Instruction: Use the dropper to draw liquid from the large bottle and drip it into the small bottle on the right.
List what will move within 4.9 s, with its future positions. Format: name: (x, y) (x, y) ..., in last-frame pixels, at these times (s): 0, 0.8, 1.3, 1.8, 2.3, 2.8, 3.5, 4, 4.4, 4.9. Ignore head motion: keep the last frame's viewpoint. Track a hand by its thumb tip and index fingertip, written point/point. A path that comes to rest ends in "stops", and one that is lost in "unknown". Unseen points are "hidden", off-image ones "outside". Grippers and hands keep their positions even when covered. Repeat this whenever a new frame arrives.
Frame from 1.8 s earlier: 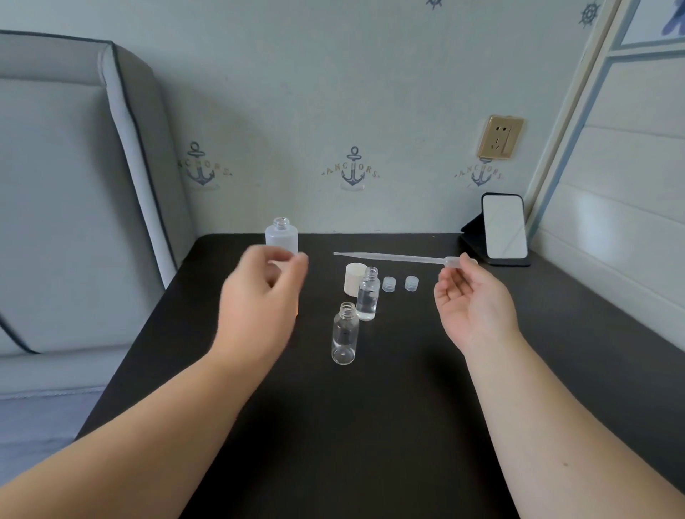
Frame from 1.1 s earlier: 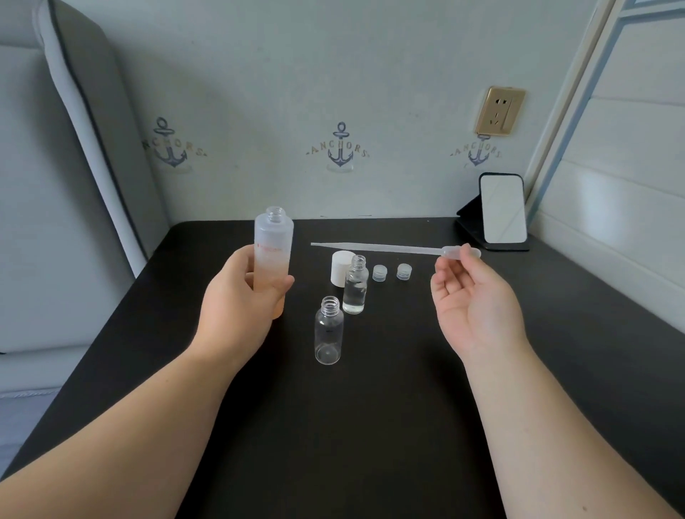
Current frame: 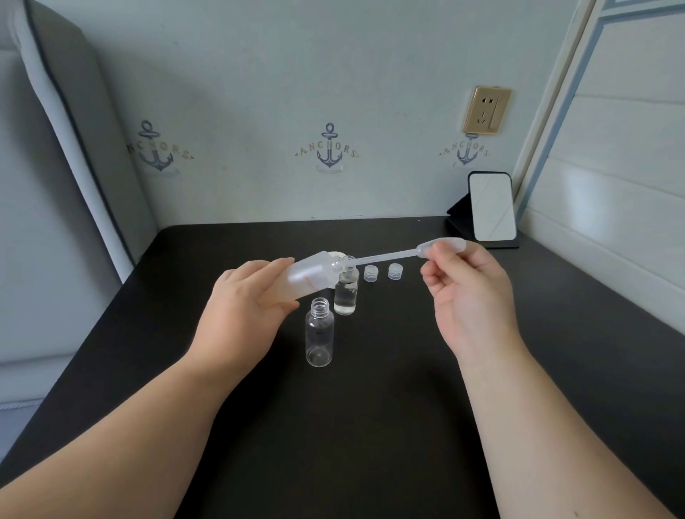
large frosted bottle with orange base: (298, 281) (304, 289) (302, 288) (292, 282) (278, 269) (261, 264) stops
plastic dropper: (383, 258) (353, 278) (358, 274) (388, 255) (404, 243) (408, 260) (407, 273) stops
small clear bottle: (319, 334) (319, 334) (319, 334) (319, 334) (319, 334) (319, 334) (321, 335) (310, 316) stops
left hand: (288, 300)/(289, 257) (296, 306)/(298, 264) (295, 306)/(295, 262) (287, 301)/(283, 259) (282, 287)/(276, 251) (279, 277)/(262, 251) (324, 324)/(320, 314) (324, 334)/(324, 315) stops
right hand: (432, 249)/(435, 249) (379, 273)/(380, 266) (400, 262)/(399, 257) (441, 248)/(435, 250) (466, 245)/(460, 247) (465, 248)/(470, 252) (459, 252)/(462, 254) stops

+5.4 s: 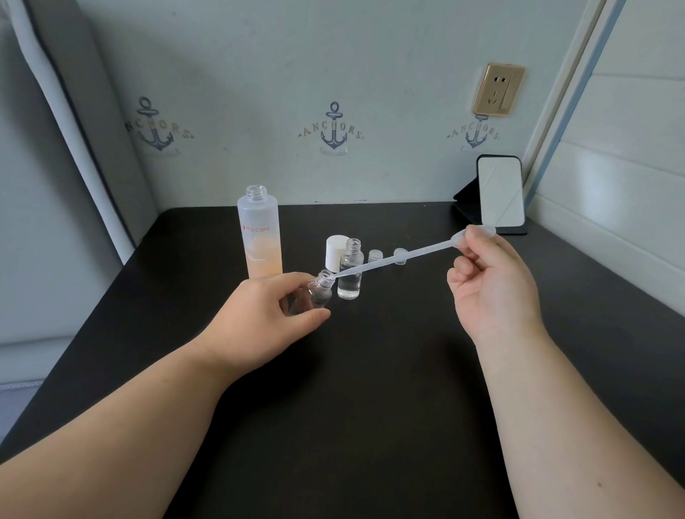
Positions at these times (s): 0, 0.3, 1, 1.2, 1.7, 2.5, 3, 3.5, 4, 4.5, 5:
large frosted bottle with orange base: (261, 243) (261, 243) (261, 243) (261, 243) (277, 250) (283, 258) (298, 267) (304, 269) (304, 269) (296, 265) (277, 252)
plastic dropper: (412, 254) (413, 256) (408, 244) (406, 242) (405, 220) (408, 232) (383, 248) (358, 261) (355, 261) (370, 249) (406, 230)
small clear bottle: (311, 295) (311, 299) (320, 310) stops
left hand: (326, 312)/(322, 300) (325, 314)/(323, 299) (301, 264)/(302, 275) (252, 246)/(227, 229) (290, 270)/(282, 251) (282, 277)/(280, 242) (288, 285)/(285, 242) (292, 288)/(291, 245) (294, 288)/(291, 246) (286, 287)/(282, 244) (273, 273)/(263, 237)
right hand: (462, 233)/(466, 233) (463, 235)/(466, 232) (470, 233)/(474, 238) (469, 232)/(470, 239) (471, 226)/(467, 230) (471, 229)/(471, 231) (431, 241)/(436, 241) (392, 261)/(392, 255) (388, 263)/(386, 257) (422, 242)/(418, 242) (467, 233)/(461, 233)

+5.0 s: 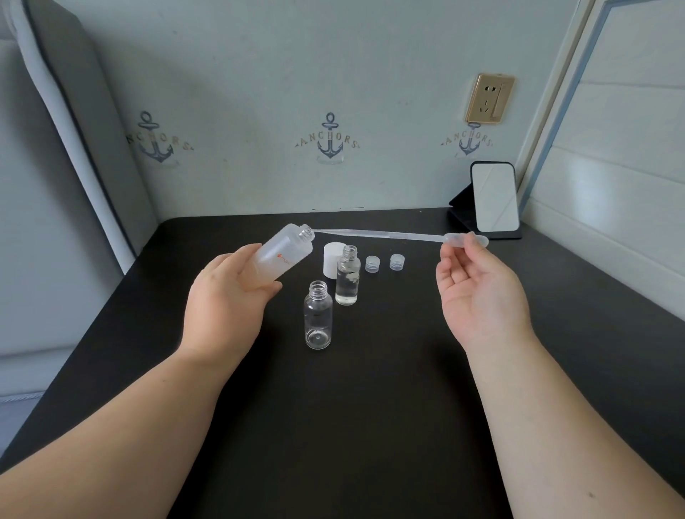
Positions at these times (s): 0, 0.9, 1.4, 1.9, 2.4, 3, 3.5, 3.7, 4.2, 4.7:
large frosted bottle with orange base: (275, 259) (259, 253) stops
plastic dropper: (400, 235) (407, 260) (408, 260) (411, 261) (411, 259) (411, 259) (412, 256) (410, 257) (406, 252) (399, 247)
small clear bottle: (318, 317) (318, 317) (318, 315) (312, 307) (308, 305) (310, 307) (315, 311) (318, 313) stops
left hand: (272, 280)/(261, 245) (250, 245)/(230, 232) (337, 326)/(322, 308) (326, 323)/(324, 304) (324, 322)/(319, 309) (324, 324)/(319, 306) (327, 325)/(323, 309) (333, 330)/(322, 309) (266, 258)/(268, 268) (280, 272)/(262, 256)
right hand: (460, 238)/(454, 238) (459, 240)/(464, 239) (464, 238)/(467, 241) (464, 237)/(467, 242) (465, 238)/(467, 241) (463, 239)/(466, 236) (463, 237)/(466, 237) (465, 237)/(466, 238) (465, 240)/(464, 241) (458, 240)/(454, 240)

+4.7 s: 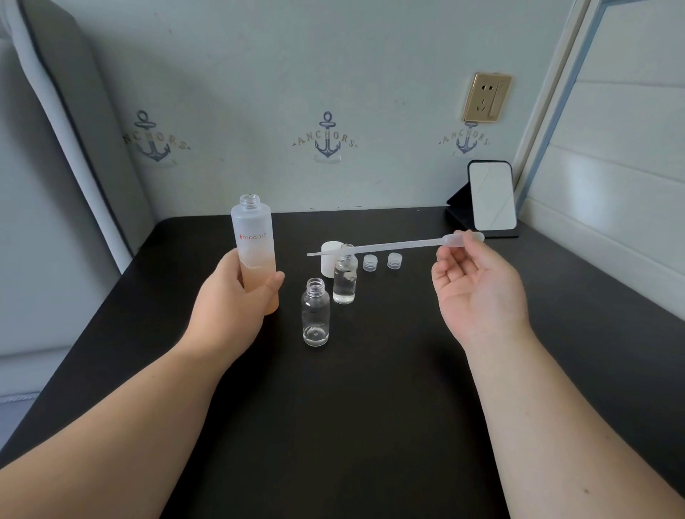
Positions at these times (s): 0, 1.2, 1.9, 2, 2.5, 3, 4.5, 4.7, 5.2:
large frosted bottle with orange base: (257, 254) (281, 261) (298, 273) (299, 276) (301, 276) (299, 276) (259, 254) stops
plastic dropper: (396, 245) (403, 234) (355, 260) (352, 263) (350, 265) (355, 262) (401, 256) stops
left hand: (277, 271)/(259, 255) (278, 283)/(274, 252) (286, 295)/(288, 260) (287, 295)/(288, 260) (288, 294)/(289, 260) (286, 295)/(286, 259) (282, 270)/(255, 252) (277, 262)/(251, 244) (328, 311)/(319, 294)
right hand: (455, 238)/(451, 238) (466, 232)/(462, 233) (394, 257)/(397, 253) (388, 262)/(389, 257) (379, 265)/(377, 259) (404, 250)/(396, 248) (460, 236)/(458, 240) stops

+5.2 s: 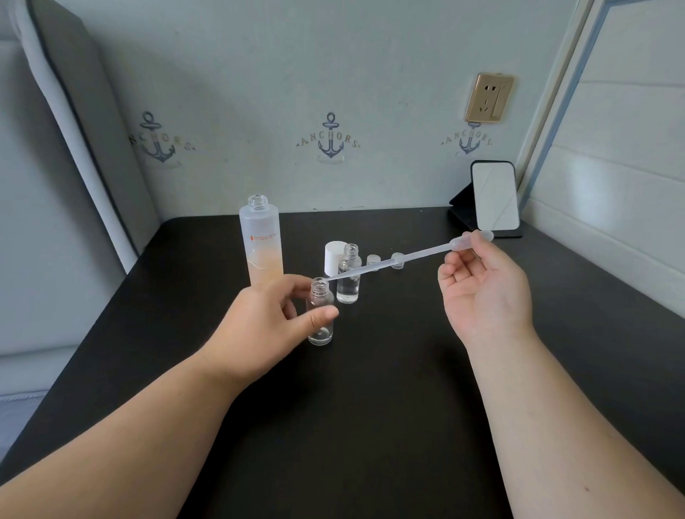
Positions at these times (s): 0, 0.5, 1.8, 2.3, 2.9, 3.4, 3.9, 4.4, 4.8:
large frosted bottle with orange base: (263, 251) (263, 251) (263, 251) (263, 251) (263, 251) (262, 253) (287, 256) (287, 266) (301, 271)
plastic dropper: (408, 257) (412, 257) (409, 257) (410, 257) (415, 249) (401, 246) (401, 226) (400, 240) (363, 257)
left hand: (333, 310)/(323, 293) (328, 316)/(328, 299) (327, 315)/(326, 297) (326, 315)/(326, 295) (325, 292)/(321, 290) (283, 266)/(256, 244) (294, 279)/(286, 266) (286, 286)/(283, 255) (292, 292)/(288, 256)
right hand: (464, 235)/(463, 241) (465, 235)/(466, 240) (462, 236)/(464, 238) (461, 236)/(464, 235) (467, 235)/(464, 233) (459, 239)/(453, 235) (467, 231)/(458, 230) (461, 233)/(461, 233) (405, 254)/(412, 250)

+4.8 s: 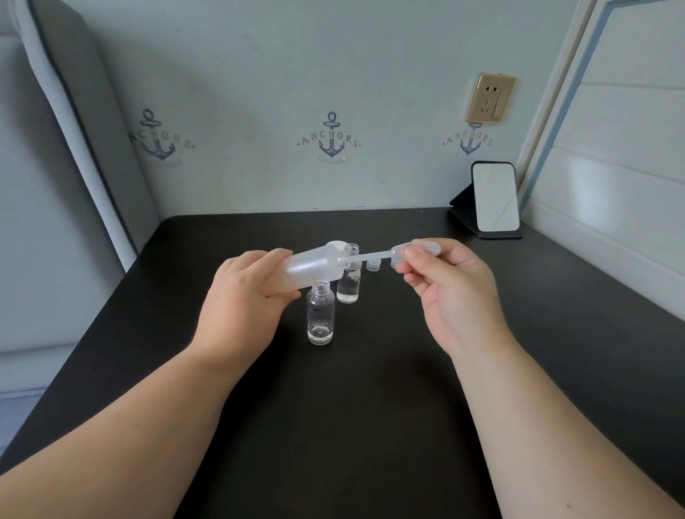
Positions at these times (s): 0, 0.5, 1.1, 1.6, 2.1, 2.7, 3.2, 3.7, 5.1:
large frosted bottle with orange base: (301, 271) (308, 274) (304, 275) (297, 271) (284, 258) (265, 252) stops
plastic dropper: (364, 257) (355, 264) (356, 265) (374, 253) (408, 234) (408, 256) stops
left hand: (292, 291)/(289, 255) (296, 291)/(294, 256) (294, 292)/(293, 255) (287, 292)/(286, 257) (284, 279)/(281, 256) (287, 266)/(268, 249) (248, 268)/(245, 244) (331, 320)/(326, 306) (328, 318)/(329, 296)
right hand: (406, 254)/(413, 251) (378, 265)/(378, 259) (392, 258)/(393, 252) (424, 243)/(419, 247) (471, 235)/(463, 234) (466, 239)/(465, 242) (464, 240)/(466, 244) (467, 237)/(467, 242) (465, 237)/(467, 237)

